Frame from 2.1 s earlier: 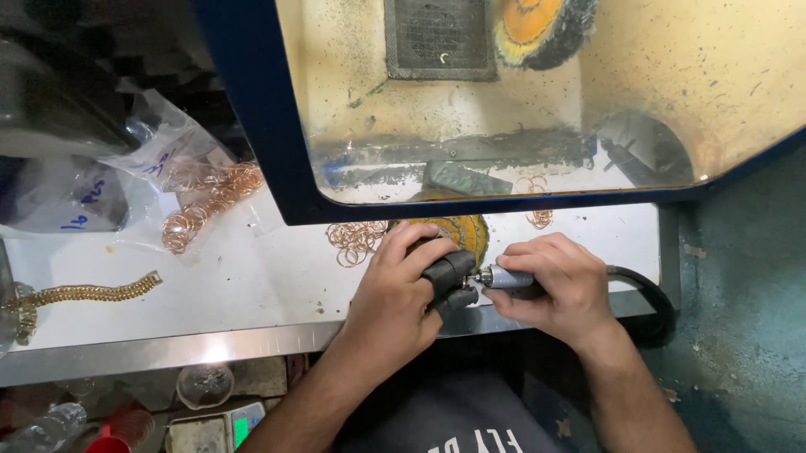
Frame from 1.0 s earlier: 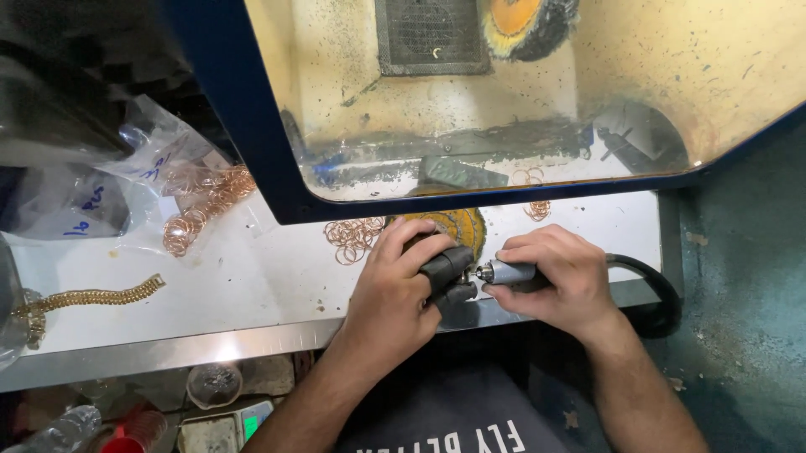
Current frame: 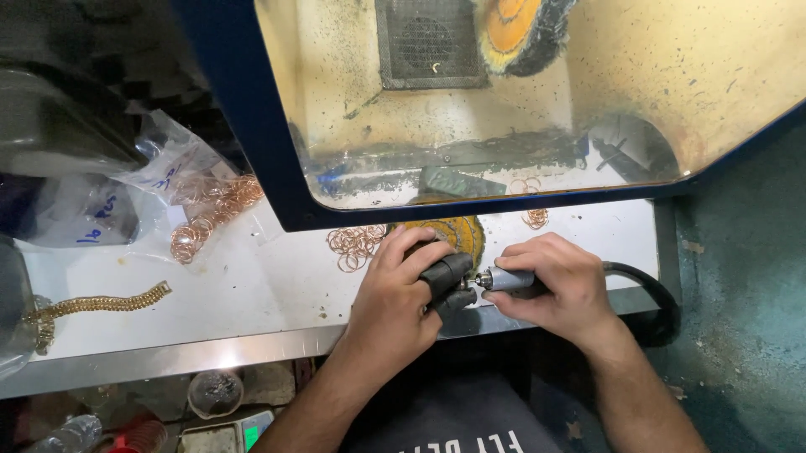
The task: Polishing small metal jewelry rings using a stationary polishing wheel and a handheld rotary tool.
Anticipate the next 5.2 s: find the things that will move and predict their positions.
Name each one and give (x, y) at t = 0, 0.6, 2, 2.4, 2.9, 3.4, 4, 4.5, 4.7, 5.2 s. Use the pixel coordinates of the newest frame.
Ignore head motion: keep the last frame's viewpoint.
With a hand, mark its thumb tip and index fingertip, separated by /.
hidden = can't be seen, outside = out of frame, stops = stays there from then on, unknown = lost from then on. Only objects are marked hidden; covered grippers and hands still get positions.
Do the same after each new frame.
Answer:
left hand: (441, 290)/(457, 272) (447, 290)/(452, 275) (449, 290)/(455, 272) (449, 287)/(455, 273) (459, 292)/(456, 272) (462, 290)/(460, 267) stops

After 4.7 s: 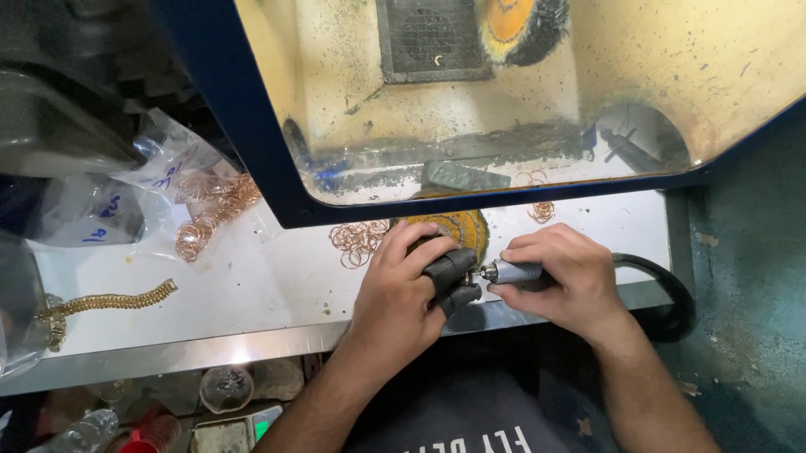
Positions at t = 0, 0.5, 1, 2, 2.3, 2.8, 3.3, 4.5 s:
grey handheld rotary tool: (514, 272) (514, 271) (541, 261) (584, 236) (612, 236) (582, 203) (581, 172) (502, 249)
left hand: (470, 286)/(465, 261) (472, 286)/(462, 262) (469, 286)/(457, 262) (372, 262)/(345, 228) (373, 266)/(334, 231) (367, 262)/(342, 228) (359, 256)/(348, 236) (368, 266)/(359, 247)
right hand: (493, 279)/(503, 256) (492, 278)/(503, 253) (517, 266)/(539, 245) (559, 230)/(591, 221) (579, 228)/(619, 222) (551, 202)/(569, 167) (552, 184)/(565, 146) (478, 265)/(477, 216)

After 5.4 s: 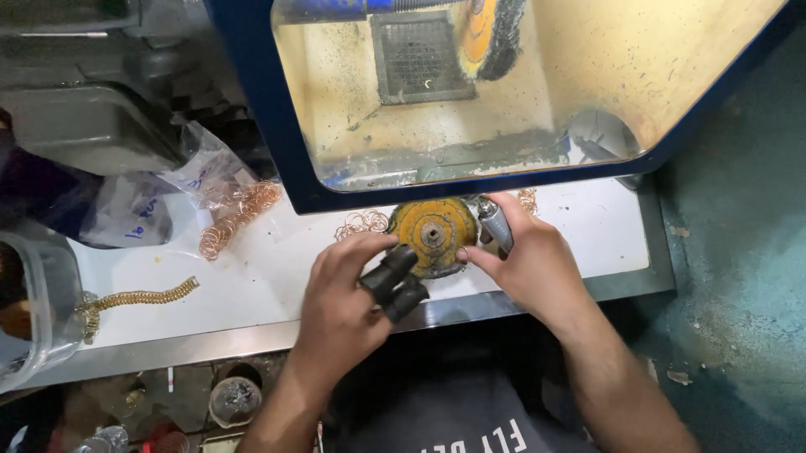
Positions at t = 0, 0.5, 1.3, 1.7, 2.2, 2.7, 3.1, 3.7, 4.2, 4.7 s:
grey handheld rotary tool: (495, 224) (486, 224) (569, 195) (545, 164) (566, 168) (530, 215) (499, 221) (509, 227) (507, 264) (500, 258)
left hand: (413, 289)/(398, 277) (459, 268)/(442, 264) (464, 281)/(447, 256) (462, 283)/(445, 258) (461, 282)/(448, 255) (459, 281)/(444, 258) (458, 280)/(444, 259) (459, 280)/(445, 258) (443, 274)/(435, 266) (426, 279)/(436, 270)
right hand: (465, 259)/(484, 197) (457, 265)/(474, 198) (541, 201)/(569, 159) (525, 186)/(531, 139) (533, 190)/(556, 143) (500, 236)/(509, 201) (478, 246)/(488, 202) (480, 242)/(482, 204) (479, 268)/(492, 251) (469, 267)/(481, 245)

